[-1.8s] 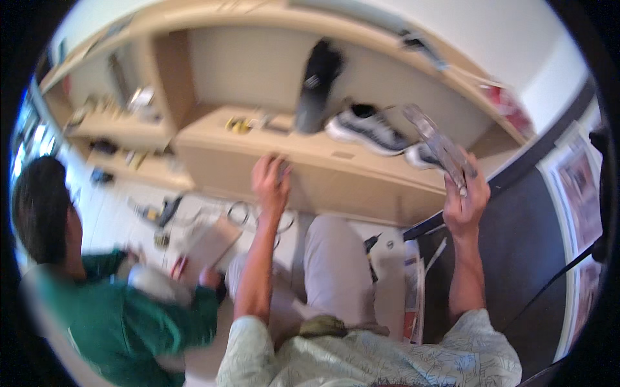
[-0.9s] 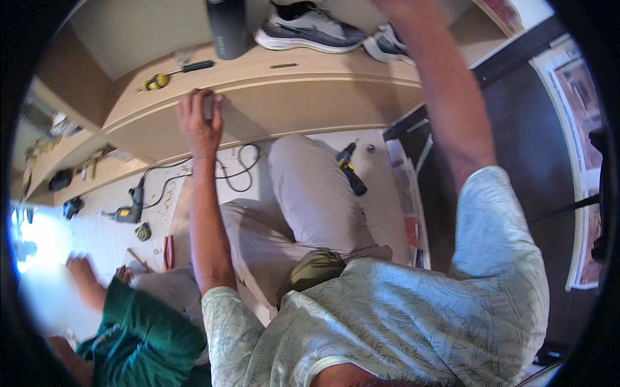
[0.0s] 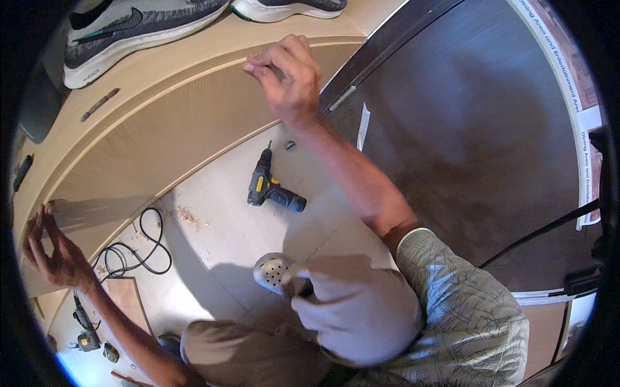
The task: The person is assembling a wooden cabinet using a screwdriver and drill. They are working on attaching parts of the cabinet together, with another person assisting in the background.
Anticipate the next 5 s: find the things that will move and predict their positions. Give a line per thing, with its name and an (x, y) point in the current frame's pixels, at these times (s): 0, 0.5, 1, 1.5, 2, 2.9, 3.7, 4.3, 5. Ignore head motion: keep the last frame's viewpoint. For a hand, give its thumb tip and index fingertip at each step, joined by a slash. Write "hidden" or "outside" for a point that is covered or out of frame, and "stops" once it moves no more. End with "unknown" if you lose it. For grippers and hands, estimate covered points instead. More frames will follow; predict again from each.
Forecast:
long wooden cabinet front panel: (145, 150) (154, 147) (153, 152) (140, 154) (139, 166) (115, 184) (95, 209) (110, 187) (140, 167)
right hand: (253, 68)/(258, 65) (246, 63)/(256, 55) (250, 79)/(266, 68) (243, 68)/(258, 61) (241, 67)/(266, 58) (306, 37)/(311, 34) (319, 20)/(314, 29) (300, 34)/(297, 29) (307, 57)/(306, 66)

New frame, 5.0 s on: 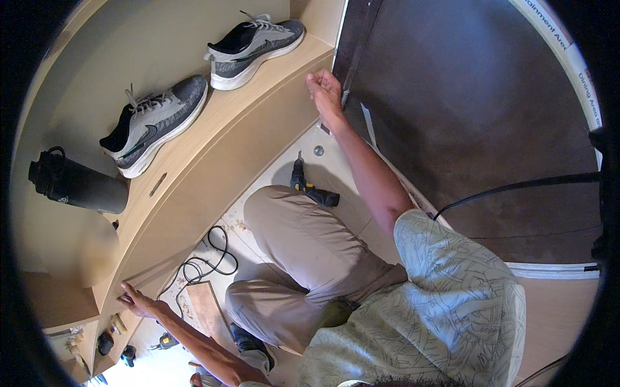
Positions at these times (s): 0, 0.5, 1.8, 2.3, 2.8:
long wooden cabinet front panel: (203, 193) (198, 196) (190, 208) stops
left hand: (121, 283)/(117, 296) (120, 281)/(116, 296) (137, 271)/(131, 279) (195, 296)/(195, 293) (168, 306)/(167, 302)
right hand: (310, 77)/(312, 84) (306, 75)/(310, 80) (344, 102)/(341, 102) (346, 155)/(349, 147) (355, 125)/(349, 126)

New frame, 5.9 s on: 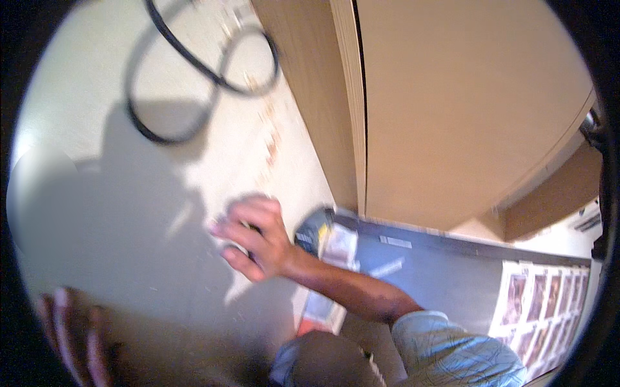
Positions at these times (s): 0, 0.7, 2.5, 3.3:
left hand: (109, 350)/(87, 306) (118, 339)/(107, 307) unknown
right hand: (224, 250)/(213, 226) (231, 239)/(227, 218) (204, 247)/(196, 226) (253, 250)/(271, 212)

